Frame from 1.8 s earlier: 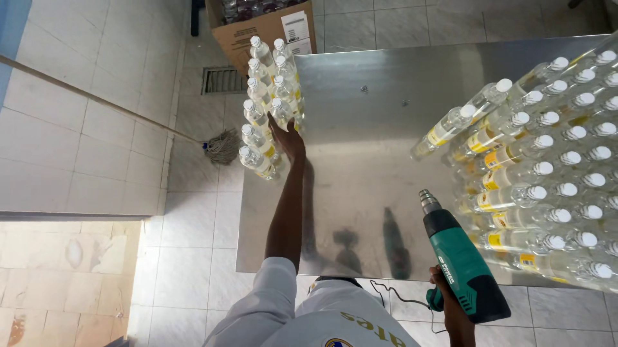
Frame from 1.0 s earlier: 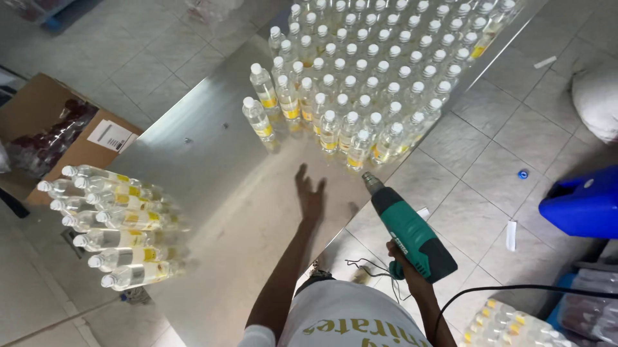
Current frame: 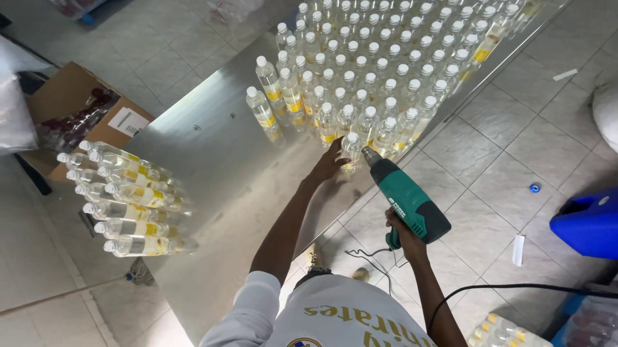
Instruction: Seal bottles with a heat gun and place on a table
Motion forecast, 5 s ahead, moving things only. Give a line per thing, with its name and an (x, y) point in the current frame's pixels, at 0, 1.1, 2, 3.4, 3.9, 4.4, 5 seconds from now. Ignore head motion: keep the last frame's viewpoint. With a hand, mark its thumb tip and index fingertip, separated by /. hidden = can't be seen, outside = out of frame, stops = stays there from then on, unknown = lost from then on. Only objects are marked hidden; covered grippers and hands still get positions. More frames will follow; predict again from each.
green and black heat gun: (408, 198) (401, 193) (328, 192) (345, 205) (429, 241) (463, 279) (409, 229)
clear bottle with yellow label: (351, 151) (346, 154) (162, 202) (144, 215) stops
clear bottle with yellow label: (385, 138) (385, 138) (385, 138) (385, 138) (385, 138) (380, 136) (305, 165)
left hand: (353, 159)/(345, 136) (358, 159)/(340, 139) (172, 195)/(142, 203) (162, 205)/(143, 225) (371, 156)/(356, 139) (393, 142)/(374, 128) (314, 170)/(294, 157)
right hand: (390, 212)/(391, 216) (381, 206)/(386, 211) (317, 212)/(321, 212) (333, 223)/(337, 224) (405, 249)/(405, 251) (436, 283)/(436, 290) (389, 245)/(392, 244)

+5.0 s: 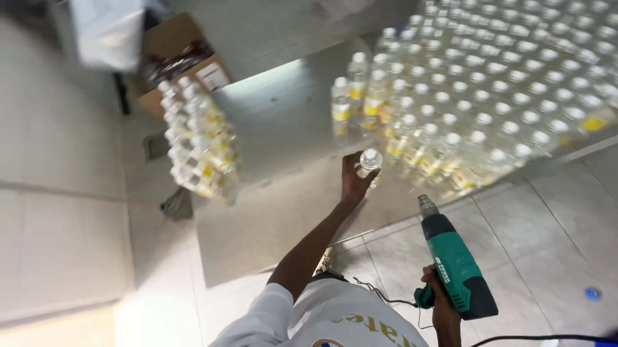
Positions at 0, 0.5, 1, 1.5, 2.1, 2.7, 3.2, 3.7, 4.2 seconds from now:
green and black heat gun: (455, 262) (381, 205) (376, 197) (393, 220) (478, 296) outside (473, 285) (404, 225) (394, 219)
clear bottle with yellow label: (369, 164) (225, 175) (210, 174) (209, 179) stops
clear bottle with yellow label: (483, 168) (483, 168) (483, 168) (483, 168) (483, 168) (479, 172) (374, 197) (204, 217) (186, 209)
left hand: (378, 171)/(364, 153) (233, 174)/(208, 171) (214, 171)/(190, 174) (222, 168)/(196, 179) (433, 177)/(431, 164) (486, 183)/(479, 157) (385, 205)/(371, 182) (218, 212)/(180, 210) (194, 204)/(157, 207)
right hand: (427, 269)/(430, 269) (365, 225)/(367, 223) (360, 216)/(362, 217) (376, 235)/(378, 234) (446, 292)/(444, 301) (474, 346)/outside (443, 293)/(447, 294) (386, 244)/(391, 244) (376, 237)/(380, 239)

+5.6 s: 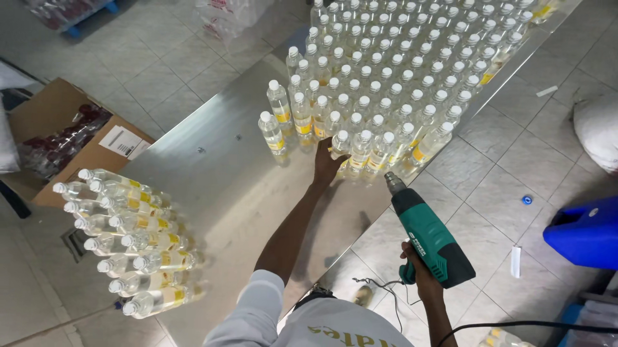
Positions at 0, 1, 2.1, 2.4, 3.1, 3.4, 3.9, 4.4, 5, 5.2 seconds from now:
green and black heat gun: (430, 233) (394, 216) (397, 202) (386, 189) (396, 213) (399, 231) (438, 256) (463, 296) (400, 233) (395, 227)
clear bottle with yellow label: (340, 146) (317, 170) (259, 225) (194, 302) (168, 286) (171, 289) stops
clear bottle with yellow label: (360, 152) (360, 152) (360, 152) (360, 152) (360, 152) (360, 152) (360, 152) (357, 151) (344, 176) (336, 177)
left hand: (349, 155)/(334, 138) (325, 181)/(311, 156) (274, 230)/(250, 224) (209, 297)/(179, 307) (178, 279)/(153, 300) (176, 279)/(151, 300) (282, 214)/(259, 214) (373, 160)/(350, 145) (352, 183)/(340, 160) (343, 184)/(332, 159)
right hand: (406, 243)/(406, 254) (377, 236)/(379, 244) (383, 228)/(385, 225) (378, 215)/(378, 215) (383, 236)/(385, 233) (386, 251)/(389, 249) (419, 269)/(420, 272) (435, 299)/(437, 301) (383, 248)/(383, 250) (379, 245)/(379, 246)

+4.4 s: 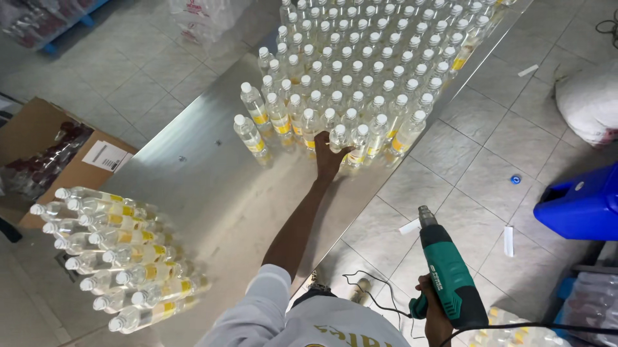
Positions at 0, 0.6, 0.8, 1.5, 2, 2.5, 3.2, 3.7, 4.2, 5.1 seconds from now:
green and black heat gun: (449, 273) (383, 216) (379, 211) (385, 206) (363, 214) (359, 222) (369, 217) (400, 230) (443, 253) (379, 216)
clear bottle with yellow label: (338, 141) (325, 166) (317, 168) (300, 184) (293, 180) (221, 269) (152, 332) stops
clear bottle with yellow label: (358, 147) (358, 147) (358, 147) (358, 147) (358, 147) (358, 147) (358, 147) (358, 147) (358, 147) (319, 162)
left hand: (354, 148)/(330, 135) (334, 173)/(320, 150) (325, 173)/(312, 150) (302, 195)/(299, 164) (302, 188)/(285, 164) (233, 268)/(205, 270) (160, 329)/outside (196, 319)/(175, 337) (369, 161)/(335, 145) (337, 164)/(318, 146)
right hand: (423, 278)/(425, 280) (368, 232)/(369, 235) (364, 231)/(364, 231) (372, 228)/(374, 229) (351, 240)/(354, 233) (351, 246)/(354, 244) (360, 240)/(363, 240) (388, 251)/(389, 247) (421, 264)/(422, 269) (362, 233)/(366, 232)

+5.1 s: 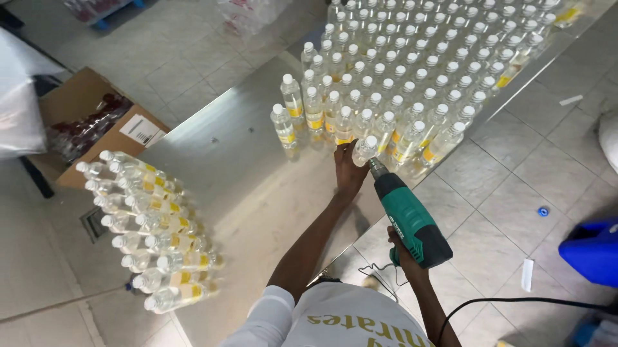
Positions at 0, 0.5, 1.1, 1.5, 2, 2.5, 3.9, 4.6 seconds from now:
green and black heat gun: (409, 216) (406, 211) (406, 214) (392, 214) (381, 216) (375, 214) (465, 274) (470, 262)
clear bottle with yellow label: (364, 151) (346, 168) (329, 188) (314, 188) (236, 281) (186, 299) hidden hidden
clear bottle with yellow label: (363, 125) (363, 125) (363, 125) (363, 125) (363, 125) (363, 125) (363, 125) (401, 155)
left hand: (373, 160)/(357, 140) (356, 172)/(337, 149) (334, 194)/(323, 166) (327, 192)/(308, 168) (258, 264)/(230, 264) (202, 282)/(176, 302) (398, 143)/(377, 110) (400, 158)/(387, 141)
right hand: (390, 230)/(393, 231) (390, 227)/(392, 229) (392, 241)/(394, 233) (380, 240)/(381, 232) (374, 240)/(376, 237) (371, 240)/(373, 237) (438, 276)/(440, 281) (445, 271)/(447, 270)

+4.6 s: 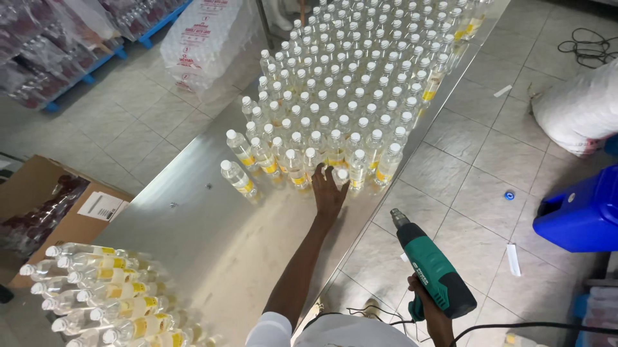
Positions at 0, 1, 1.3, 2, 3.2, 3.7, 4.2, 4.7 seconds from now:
green and black heat gun: (432, 265) (349, 234) (343, 228) (347, 238) (314, 244) (349, 240) (406, 244) (443, 261)
clear bottle with yellow label: (341, 179) (276, 218) (264, 220) (271, 223) outside hidden hidden hidden
left hand: (347, 180)/(332, 167) (293, 214)/(268, 204) (284, 217)/(259, 209) (285, 223)/(265, 208) outside unknown
right hand: (412, 279)/(414, 278) (340, 256)/(347, 257) (336, 254)/(340, 250) (340, 261)/(347, 251) (317, 269)/(318, 268) (346, 265)/(349, 258) (397, 268)/(398, 262) (422, 275)/(424, 277)

